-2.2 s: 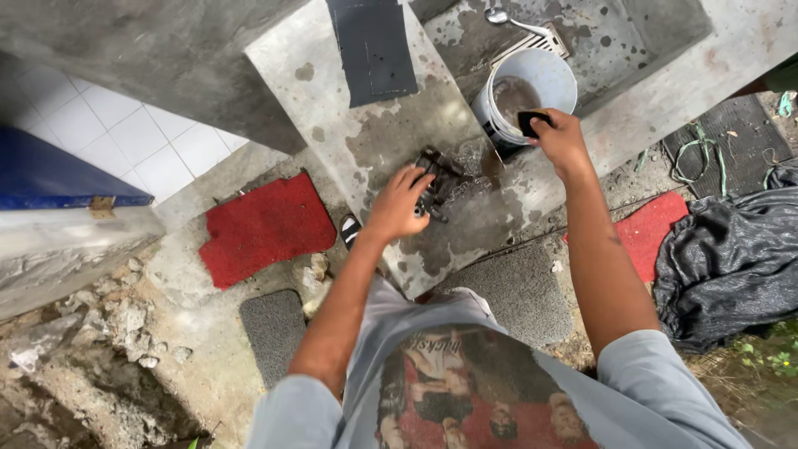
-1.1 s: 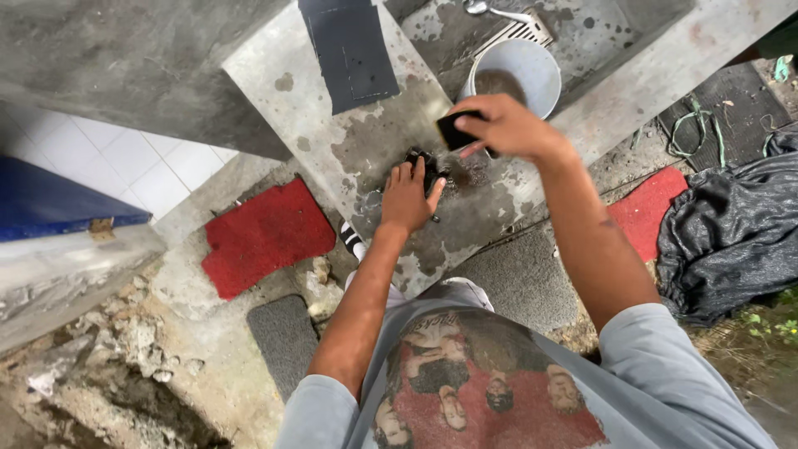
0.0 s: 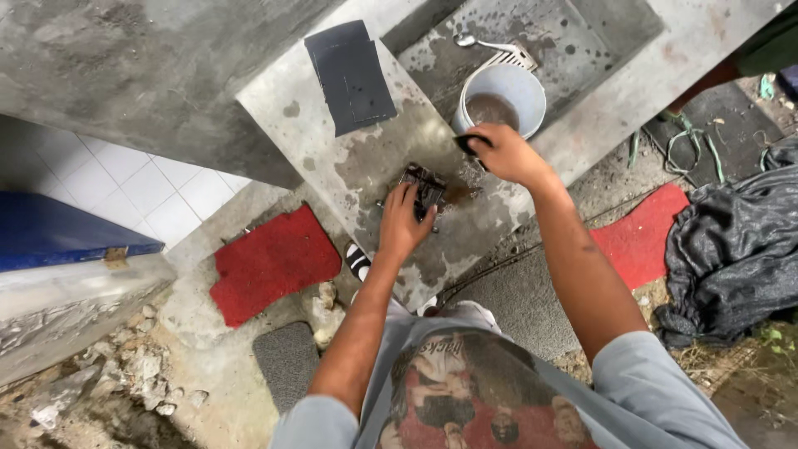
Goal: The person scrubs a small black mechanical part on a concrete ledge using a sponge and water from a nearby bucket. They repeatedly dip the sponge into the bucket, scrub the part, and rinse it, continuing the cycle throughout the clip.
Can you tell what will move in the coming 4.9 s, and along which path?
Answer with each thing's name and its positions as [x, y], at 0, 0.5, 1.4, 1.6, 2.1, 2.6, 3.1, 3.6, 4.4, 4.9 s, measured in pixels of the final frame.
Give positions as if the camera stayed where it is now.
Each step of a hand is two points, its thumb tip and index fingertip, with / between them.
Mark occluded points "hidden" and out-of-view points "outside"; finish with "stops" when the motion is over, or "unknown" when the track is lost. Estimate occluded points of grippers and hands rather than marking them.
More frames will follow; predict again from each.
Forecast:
black metal mechanical part: [421, 193] [421, 183] [424, 206] [425, 202] [422, 191] [434, 191] [431, 185] [433, 187] [438, 217] [432, 205]
black and yellow sponge: [470, 145] [491, 108] [436, 166] [430, 170] [473, 182] [540, 216] [525, 222] [515, 231] [513, 250] [509, 206]
left hand: [433, 207]/[417, 186] [426, 202]/[417, 194] [407, 194]/[411, 187] [421, 188]/[418, 183] [431, 211]/[415, 187] [439, 173]/[417, 179] [440, 149]/[417, 158] [442, 151]/[418, 161] [431, 246]/[434, 223] [430, 226]/[410, 193]
right hand: [470, 139]/[462, 131] [483, 104]/[482, 98] [434, 156]/[426, 163] [429, 166]/[421, 168] [475, 177]/[466, 175] [545, 209]/[534, 207] [530, 215]/[518, 211] [520, 225]/[512, 222] [517, 242]/[509, 238] [512, 202]/[503, 196]

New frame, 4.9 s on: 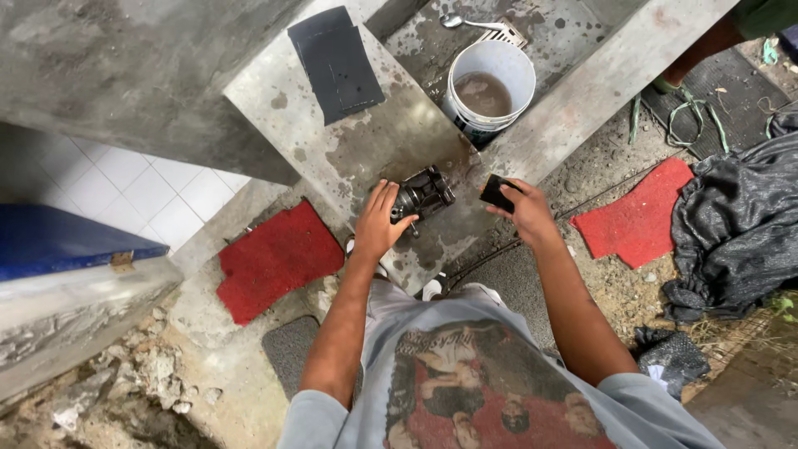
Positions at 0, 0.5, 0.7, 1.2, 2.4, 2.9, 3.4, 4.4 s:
black metal mechanical part: [419, 196] [412, 178] [414, 175] stops
black and yellow sponge: [500, 193] [513, 183] [516, 145] hidden [440, 171] hidden hidden hidden
left hand: [418, 217]/[395, 184] [414, 199]/[387, 169] [421, 188]/[394, 164] [410, 182]/[406, 177] [404, 169]/[403, 167] [400, 174]/[399, 168] [399, 169]/[398, 166] [419, 182]/[395, 162]
right hand: [503, 188]/[494, 183] [519, 176]/[509, 171] [516, 138]/[506, 135] [471, 109]/[474, 105] [449, 172]/[442, 162] [434, 212]/[420, 186] [435, 218]/[423, 189] [443, 225]/[425, 192]

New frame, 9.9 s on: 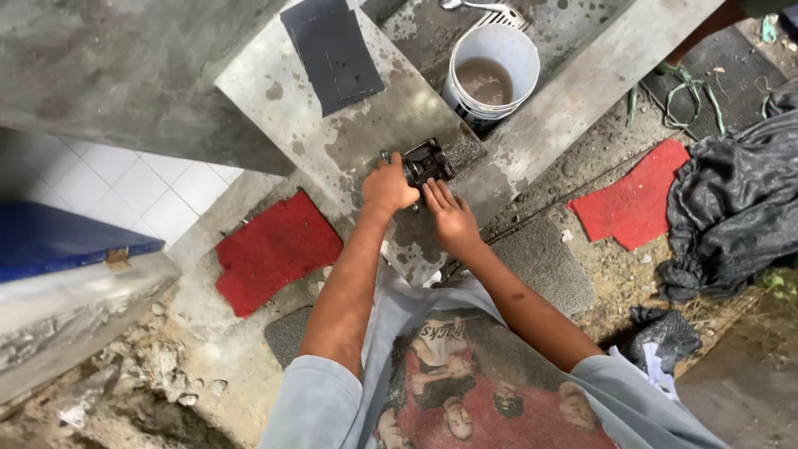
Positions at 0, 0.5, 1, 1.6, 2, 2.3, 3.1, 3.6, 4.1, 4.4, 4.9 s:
left hand: [412, 190]/[396, 161] [412, 198]/[385, 166] [416, 193]/[386, 163] [413, 176]/[389, 166] stops

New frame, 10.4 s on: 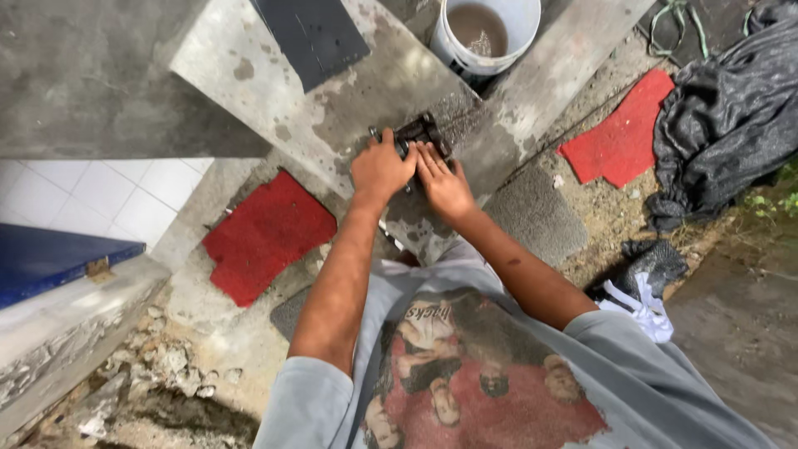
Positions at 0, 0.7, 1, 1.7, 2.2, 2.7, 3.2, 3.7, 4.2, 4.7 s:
black and yellow sponge: hidden hidden [480, 185] [500, 183] [501, 174] [513, 174] [503, 168] [503, 10] [482, 53] [447, 77]
left hand: [412, 144]/[386, 134] [413, 143]/[390, 133] [412, 143]/[387, 128] [450, 165]/[417, 133] [452, 174]/[423, 149] [445, 157]/[413, 124] [456, 170]/[433, 156] [419, 139]/[400, 126] [424, 147]/[410, 142] [414, 150]/[407, 133]
right hand: [430, 182]/[418, 149] [441, 201]/[428, 169] [493, 207]/[483, 189] [512, 185]/[501, 174] [512, 172]/[498, 163] [525, 172]/[514, 162] [515, 163]/[503, 157] [499, 3]/outside [461, 52]/[461, 54] [443, 68]/[432, 75]

